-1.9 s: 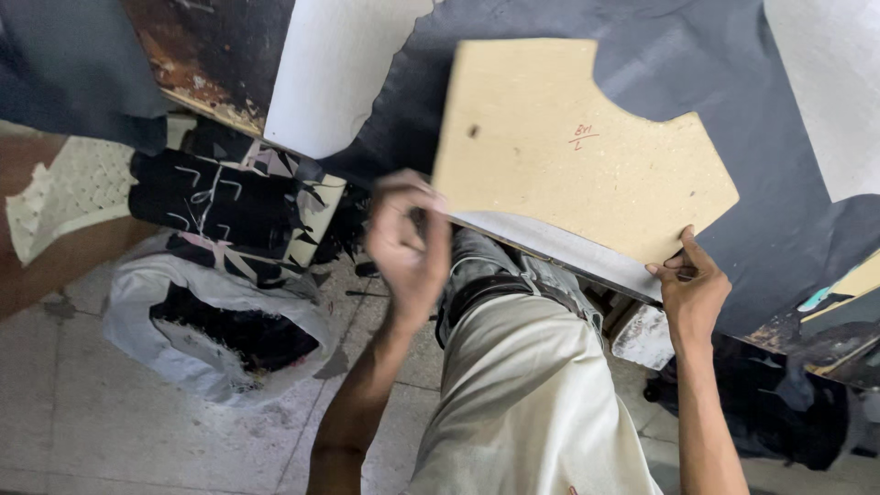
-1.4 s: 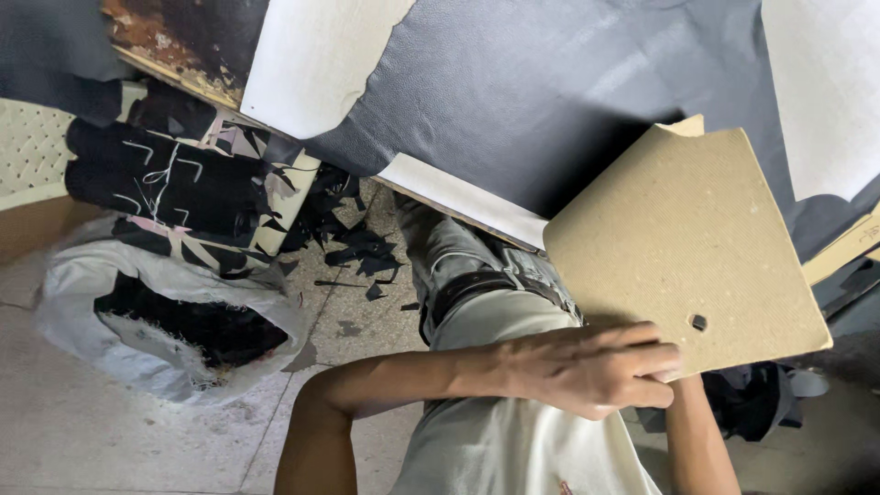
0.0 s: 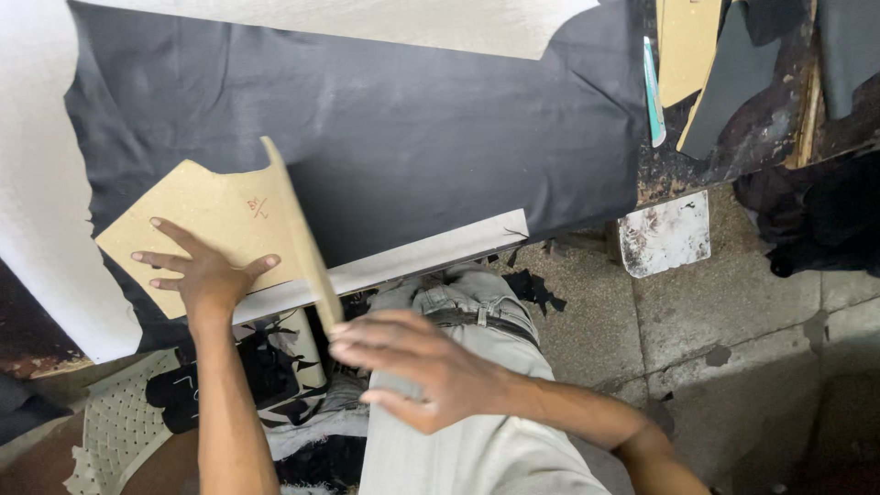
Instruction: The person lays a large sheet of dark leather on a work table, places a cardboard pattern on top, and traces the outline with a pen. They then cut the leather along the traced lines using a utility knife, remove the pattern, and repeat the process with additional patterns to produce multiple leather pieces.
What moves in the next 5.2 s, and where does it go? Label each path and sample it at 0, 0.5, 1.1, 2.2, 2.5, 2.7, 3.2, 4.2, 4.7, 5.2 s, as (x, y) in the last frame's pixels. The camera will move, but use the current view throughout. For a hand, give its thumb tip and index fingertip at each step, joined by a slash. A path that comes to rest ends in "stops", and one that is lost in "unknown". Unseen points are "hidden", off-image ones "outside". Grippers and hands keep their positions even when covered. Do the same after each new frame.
tan cardboard pattern marked Bx1/L: (247, 231) (250, 245) (280, 218) (272, 221) stops
teal utility knife: (653, 91) (653, 91) (653, 91) outside (164, 264) (158, 220) (185, 213) (137, 211) (241, 133) (240, 160)
left hand: (273, 260)/(146, 227) (238, 266)/(151, 215) (259, 262)/(129, 230) (310, 228)/(187, 212) (325, 216)/(258, 210) (328, 214)/(266, 201) (348, 211)/(309, 201) (354, 220)/(288, 189) (337, 236)/(246, 196) (333, 241)/(238, 197)
right hand: (380, 388)/(354, 348) (381, 406)/(317, 382) (490, 237)/(488, 204) (383, 27)/(397, 29) (200, 259)/(156, 272) (217, 246)/(191, 277) (246, 246)/(231, 260) (180, 206)/(137, 199) (284, 139)/(236, 126) (274, 176)/(249, 152)

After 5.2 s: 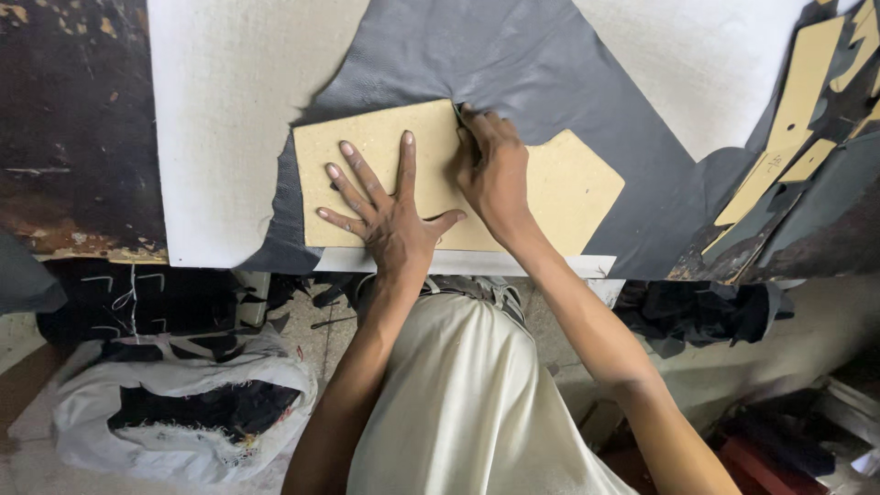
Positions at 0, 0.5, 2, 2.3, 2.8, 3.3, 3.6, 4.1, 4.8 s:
teal utility knife: (463, 117) (488, 140) (560, 131) (589, 163) (608, 196) (545, 288) (570, 246) (531, 230) (625, 124)
large dark leather sheet: (529, 89) (529, 89) (529, 89) (529, 89) (529, 89) (529, 89) (563, 105) (565, 92) (568, 86)
left hand: (465, 219)/(405, 137) (463, 221)/(394, 139) (446, 217)/(358, 139) (409, 223)/(333, 146) (412, 214)/(333, 126) (405, 210)/(341, 124) (399, 40)/outside outside (475, 134)/(477, 101)
right hand: (470, 143)/(465, 110) (498, 184)/(489, 138) (574, 148)/(566, 129) (595, 189)/(592, 160) (612, 205)/(611, 192) (549, 300)/(549, 285) (564, 256)/(563, 242) (503, 225)/(533, 211) (592, 126)/(617, 122)

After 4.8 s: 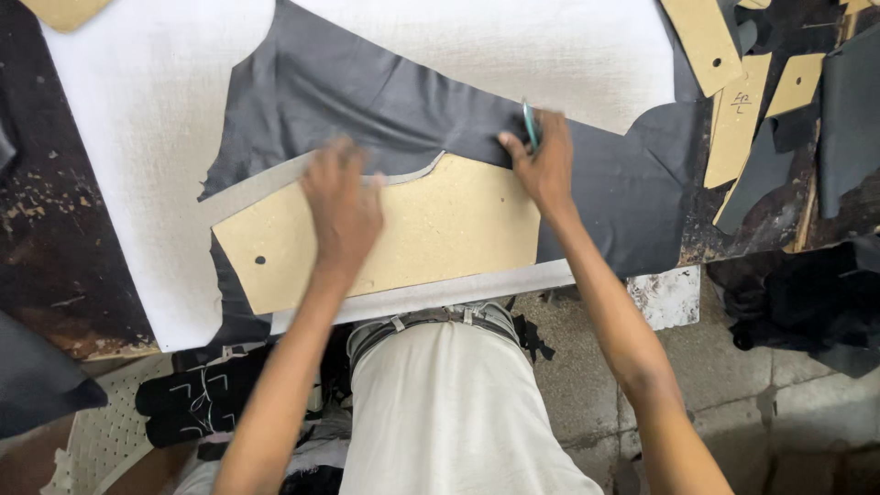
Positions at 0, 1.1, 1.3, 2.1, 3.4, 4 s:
tan cardboard pattern marked Bx1/L: (388, 234) (388, 234) (388, 234) (382, 236) outside outside
teal utility knife: (529, 127) hidden hidden (541, 244) (551, 211) (555, 215)
large dark leather sheet: (461, 117) (481, 144) stops
left hand: (379, 184)/(365, 159) (278, 289)/(244, 210) (291, 275)/(256, 203) (254, 285)/(219, 230) outside (45, 405)/(29, 409)
right hand: (497, 140)/(523, 127) (323, 321)/(283, 297) (317, 322)/(285, 300) (538, 248)/(532, 235) (521, 229)/(539, 224) (514, 226)/(547, 226)

